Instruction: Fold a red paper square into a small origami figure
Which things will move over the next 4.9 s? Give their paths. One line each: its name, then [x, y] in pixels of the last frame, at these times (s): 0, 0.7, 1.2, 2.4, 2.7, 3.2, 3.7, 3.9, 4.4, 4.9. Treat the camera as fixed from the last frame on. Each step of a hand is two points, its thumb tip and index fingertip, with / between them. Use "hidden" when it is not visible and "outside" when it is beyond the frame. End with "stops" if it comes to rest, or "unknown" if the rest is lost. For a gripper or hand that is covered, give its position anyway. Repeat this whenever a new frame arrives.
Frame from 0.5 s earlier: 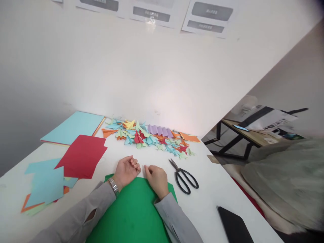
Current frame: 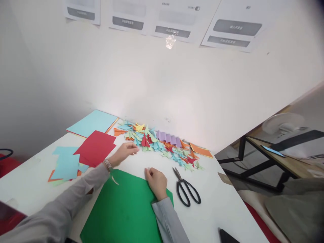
red paper square: [97, 148] [100, 146] [117, 148] [146, 164] [144, 166] [142, 159] [139, 164] [139, 162] [139, 160] [142, 158]
left hand: [138, 149]/[136, 150] [104, 150]/[94, 142] [119, 145]/[113, 145] [143, 162]/[145, 161] [142, 164]/[144, 161] [137, 155]/[138, 154] [140, 160]/[140, 156] [139, 156]/[140, 154] [136, 153]/[135, 151] [137, 155]/[135, 151]
right hand: [147, 168]/[148, 177] [146, 168]/[147, 175] [143, 166]/[144, 176] [149, 162]/[147, 161] [143, 168]/[143, 163] [145, 162]/[144, 164] [142, 166]/[141, 166] [143, 165]/[142, 168] [150, 161]/[149, 164] [148, 164]/[148, 158]

